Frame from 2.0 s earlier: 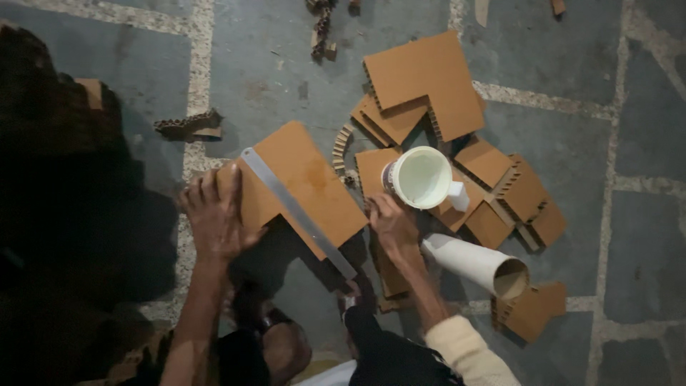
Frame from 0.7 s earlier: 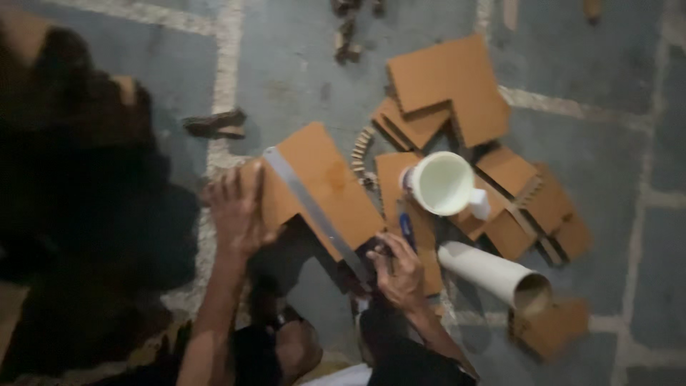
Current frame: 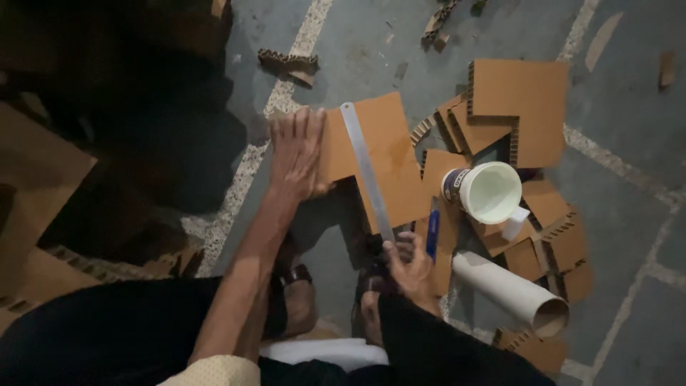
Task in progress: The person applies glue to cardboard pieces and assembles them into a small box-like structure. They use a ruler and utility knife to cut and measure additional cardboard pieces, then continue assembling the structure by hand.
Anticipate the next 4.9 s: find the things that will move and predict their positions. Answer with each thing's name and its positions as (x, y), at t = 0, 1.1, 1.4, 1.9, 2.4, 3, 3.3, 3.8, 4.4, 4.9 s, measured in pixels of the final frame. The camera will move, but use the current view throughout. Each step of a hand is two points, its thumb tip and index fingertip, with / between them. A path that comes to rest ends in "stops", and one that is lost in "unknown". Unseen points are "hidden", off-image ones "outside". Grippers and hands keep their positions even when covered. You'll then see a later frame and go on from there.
steel ruler: (369, 175) (362, 162) (361, 162) (361, 162) (361, 162) (360, 163) (360, 165) (359, 163) (357, 163) (346, 163)
left hand: (328, 188)/(318, 110) (358, 193)/(338, 113) (358, 192)/(338, 113) (357, 193)/(337, 112) (356, 191)/(338, 112) (358, 192)/(324, 110) (358, 192)/(321, 111) (358, 195)/(338, 116) (355, 192)/(337, 114) (354, 194)/(331, 112)
right hand: (386, 242)/(395, 237) (385, 230)/(373, 243) (384, 229)/(373, 243) (383, 229)/(371, 244) (384, 230)/(371, 243) (383, 230)/(371, 245) (382, 231)/(370, 245) (382, 229)/(370, 244) (380, 230)/(368, 244) (373, 229)/(361, 242)

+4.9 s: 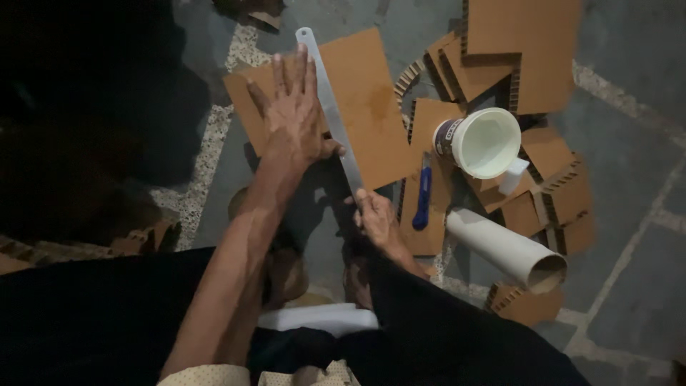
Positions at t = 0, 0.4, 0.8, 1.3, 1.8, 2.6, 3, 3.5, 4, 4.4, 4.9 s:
steel ruler: (332, 119) (333, 119) (335, 117) (336, 127) (343, 127) (347, 131) (345, 120) stops
blue utility knife: (423, 194) (423, 194) (423, 194) (427, 181) (414, 165) (344, 68) (343, 59) (346, 72) (366, 145) (384, 204) (399, 231)
left hand: (340, 155)/(310, 58) (339, 156)/(311, 59) (338, 156)/(313, 61) (345, 153)/(315, 61) (347, 153)/(316, 58) (332, 141)/(320, 55) (333, 139)/(321, 54) (328, 144)/(318, 56) (346, 146)/(317, 54) (348, 148)/(317, 53) (348, 152)/(317, 55)
right hand: (362, 192)/(350, 206) (361, 190)/(349, 204) (362, 190)/(349, 205) (423, 187)/(437, 179) (404, 169)/(412, 153) (346, 74)/(344, 43) (343, 65)/(340, 39) (351, 81)/(345, 55) (364, 153)/(363, 124) (383, 208)/(379, 179) (404, 237)/(400, 213)

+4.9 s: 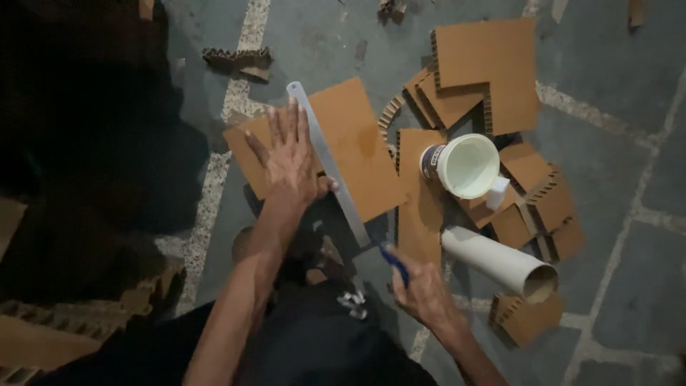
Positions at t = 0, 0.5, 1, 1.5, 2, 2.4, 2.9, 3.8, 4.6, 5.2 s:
steel ruler: (329, 165) (333, 170) (336, 180) (344, 171) (419, 154) (388, 159) (361, 145) (340, 128) stops
blue utility knife: (393, 262) (487, 221) (380, 229) (392, 215) (411, 217) (416, 213) (425, 202) (417, 199) (323, 112) (321, 110)
stained L-shaped cardboard piece: (333, 144) (333, 144) (333, 144) (333, 144) (333, 144) (333, 144) (337, 139) (318, 123) stops
left hand: (336, 192)/(298, 109) (337, 193)/(305, 108) (342, 189)/(306, 108) (346, 194)/(306, 108) (327, 190)/(305, 107) (319, 186)/(309, 108) (238, 159)/(247, 149) (197, 138)/(201, 128) (306, 164)/(275, 82) (303, 164)/(272, 80)
right hand: (400, 268)/(392, 244) (465, 224)/(465, 214) (371, 244)/(388, 235) (375, 220)/(377, 219) (393, 211)/(402, 208) (401, 211)/(405, 209) (415, 187)/(409, 192) (407, 188)/(409, 196) (323, 117)/(324, 99) (323, 116)/(322, 95)

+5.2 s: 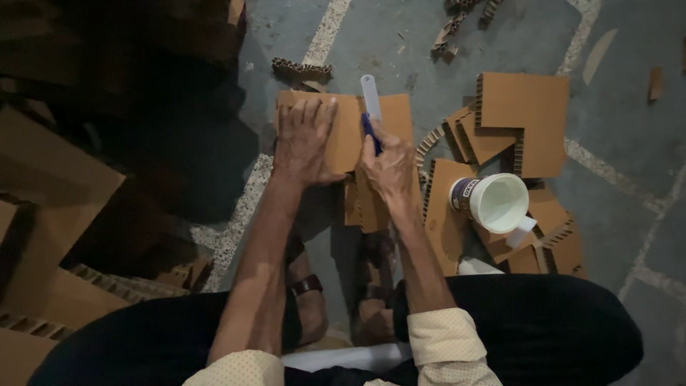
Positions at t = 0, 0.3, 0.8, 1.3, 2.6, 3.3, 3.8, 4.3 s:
steel ruler: (379, 148) (379, 148) (379, 148) (379, 148) (376, 158) (410, 148) (381, 159) (383, 163)
blue utility knife: (370, 132) (368, 130) (366, 120) (380, 210) (401, 249) (391, 262) (384, 255) (398, 253)
stained L-shaped cardboard piece: (360, 142) (359, 141) (357, 142) (357, 146) (360, 146) (360, 160) stops
left hand: (343, 179)/(330, 100) (342, 178)/(329, 100) (338, 182)/(333, 104) (340, 185)/(332, 108) (340, 179)/(333, 105) (367, 210)/(299, 166) (381, 195)/(350, 122) (379, 198)/(352, 122)
right hand: (372, 137)/(373, 119) (371, 134)/(370, 118) (372, 128)/(370, 117) (383, 217)/(380, 199) (392, 234)/(397, 240) (385, 244)/(384, 242) (372, 241)/(369, 243) (383, 243)/(388, 230)

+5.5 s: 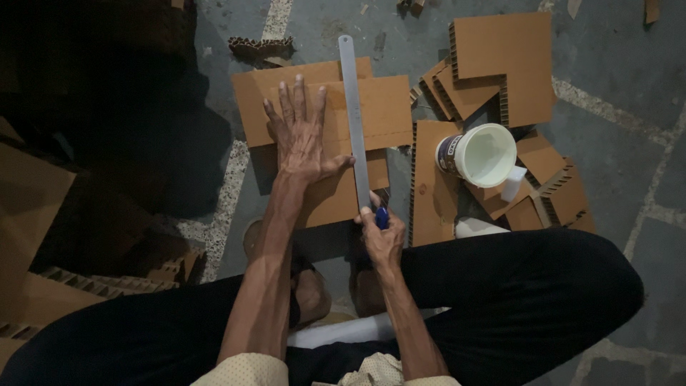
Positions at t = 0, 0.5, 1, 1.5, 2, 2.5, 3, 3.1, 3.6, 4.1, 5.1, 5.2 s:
steel ruler: (356, 127) (354, 126) (354, 127) (354, 126) (355, 127) (354, 131) (354, 125) (353, 123) (354, 123) (362, 127) (304, 141) (304, 141)
blue utility knife: (382, 218) (382, 217) (380, 216) (379, 217) (396, 193) (368, 110) (365, 101) (362, 93) (369, 147) (385, 189) (379, 125) (370, 115)
left hand: (353, 165)/(319, 88) (353, 167)/(337, 93) (355, 165)/(343, 106) (354, 161)/(345, 105) (352, 159)/(346, 103) (351, 157)/(351, 99) (348, 153)/(352, 96) (347, 155)/(351, 99) (350, 157)/(348, 101) (354, 158)/(351, 100) (363, 229)/(338, 157) (360, 236)/(338, 158)
right hand: (366, 210)/(368, 195) (365, 210)/(366, 195) (365, 209)/(367, 194) (362, 210)/(366, 199) (384, 192)/(390, 183) (368, 113)/(374, 98) (363, 103)/(366, 89) (361, 98)/(363, 87) (371, 153)/(372, 135) (367, 190)/(378, 182) (374, 134)/(382, 110) (369, 122)/(375, 100)

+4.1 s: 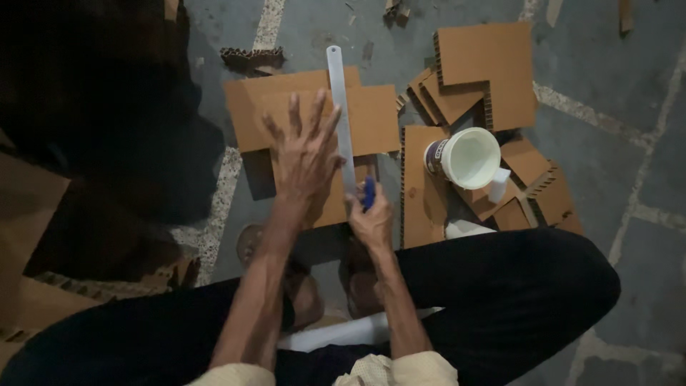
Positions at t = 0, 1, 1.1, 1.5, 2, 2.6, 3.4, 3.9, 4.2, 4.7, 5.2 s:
steel ruler: (344, 134) (287, 149) (287, 149) (287, 149) (287, 149) (287, 149) (287, 149) (287, 149) (287, 149) (287, 149) (286, 127)
blue utility knife: (370, 194) (360, 132) (352, 123) (350, 120) (349, 113) (358, 171) (337, 125) (337, 114) (342, 150) (367, 204) (393, 218)
stained L-shaped cardboard piece: (322, 130) (322, 130) (322, 130) (322, 130) (322, 130) (322, 130) (322, 130) (322, 130) (322, 130) (322, 130) (343, 131)
left hand: (339, 165)/(332, 109) (350, 234)/(323, 164) (347, 241)/(323, 166) (347, 234)/(326, 163) (349, 235)/(328, 160) (347, 229)/(327, 159) (333, 217)/(327, 167) (336, 212)/(329, 161) (330, 211)/(330, 163) (340, 227)/(318, 163) (290, 185)/(273, 162)
right hand: (353, 196)/(363, 187) (356, 141)/(364, 118) (351, 129)/(356, 108) (348, 129)/(354, 108) (349, 126)/(351, 106) (357, 177)/(356, 155) (336, 137)/(342, 112) (339, 127)/(341, 106) (341, 161)/(346, 147) (354, 211)/(363, 201) (367, 217)/(381, 205)

